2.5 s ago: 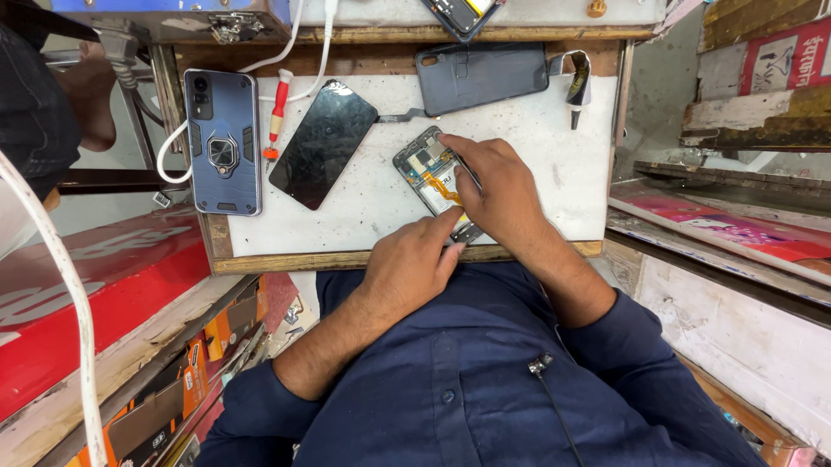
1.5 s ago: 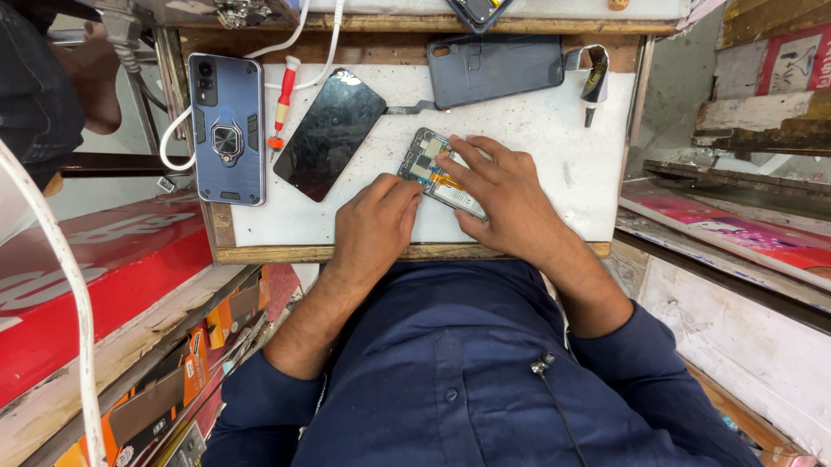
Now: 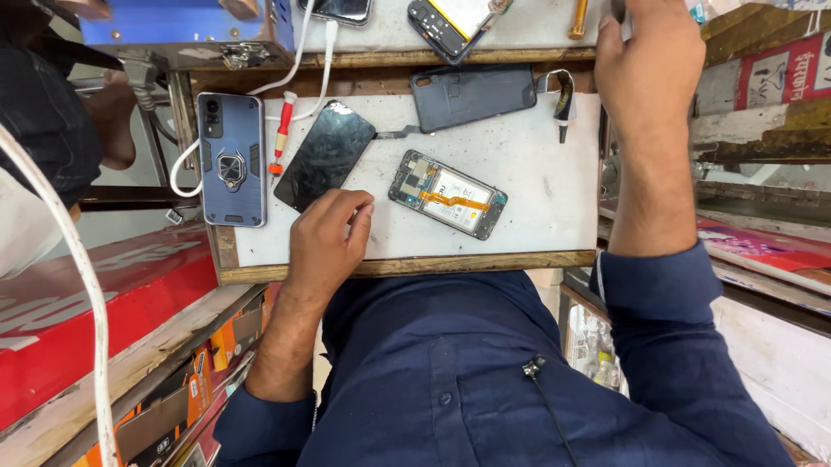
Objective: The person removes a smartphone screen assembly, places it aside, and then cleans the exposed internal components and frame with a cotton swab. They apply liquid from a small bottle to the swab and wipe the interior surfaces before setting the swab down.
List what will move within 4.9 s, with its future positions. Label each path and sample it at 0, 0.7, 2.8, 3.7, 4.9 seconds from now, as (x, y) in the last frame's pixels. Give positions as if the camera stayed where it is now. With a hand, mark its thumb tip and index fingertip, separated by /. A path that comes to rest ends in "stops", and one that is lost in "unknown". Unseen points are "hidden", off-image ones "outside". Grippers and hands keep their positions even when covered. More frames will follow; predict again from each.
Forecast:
white toothbrush: hidden (713, 117) (377, 200) (458, 170) (450, 177)
small clear spray bottle: hidden hidden outside (505, 138) (480, 146)
left hand: (368, 209)/(366, 199) (382, 214)/(378, 196) (371, 217)/(376, 205) (448, 203)/(454, 168) (446, 212)/(453, 182)
right hand: (611, 29)/(618, 2) (775, 138)/(756, 126) outside (498, 124)/(516, 87) (443, 150)/(486, 110)

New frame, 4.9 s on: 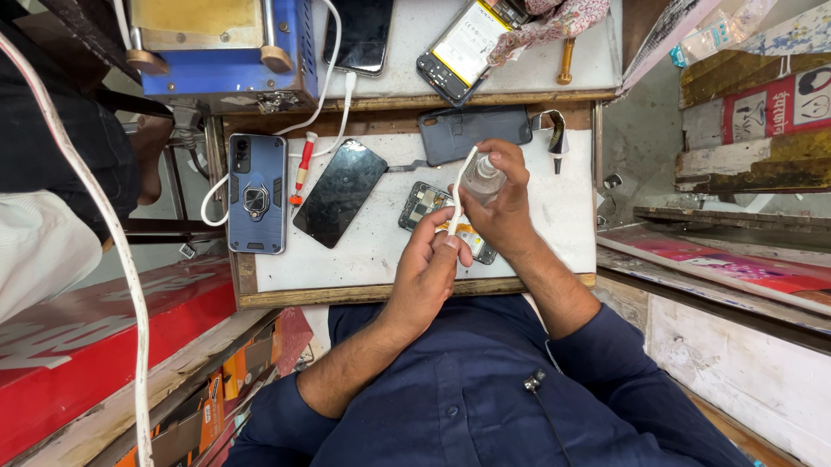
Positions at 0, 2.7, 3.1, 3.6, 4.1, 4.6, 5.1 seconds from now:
white toothbrush: (456, 208) (285, 296) (281, 254) (333, 229) (395, 249) (379, 243) (396, 246)
left hand: (452, 240)/(458, 212) (293, 307)/(277, 282) (292, 280)/(277, 255) (334, 260)/(325, 232) (386, 275)/(386, 250) (372, 267)/(369, 241) (381, 275)/(387, 246)
right hand: (448, 184)/(487, 147) outside (473, 221)/(473, 175) (462, 245)/(467, 193) (458, 244)/(451, 213) (430, 258)/(417, 227) (431, 261)/(421, 232)

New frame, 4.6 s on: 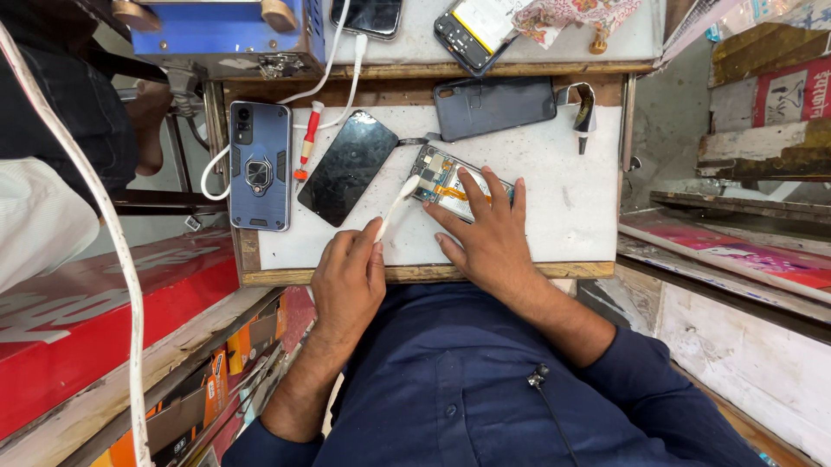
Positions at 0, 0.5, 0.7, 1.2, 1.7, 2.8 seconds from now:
white toothbrush: (386, 222) (403, 225) (404, 225) (399, 218) (407, 222) (408, 221)
left hand: (378, 246)/(376, 220) (387, 254)/(394, 225) stops

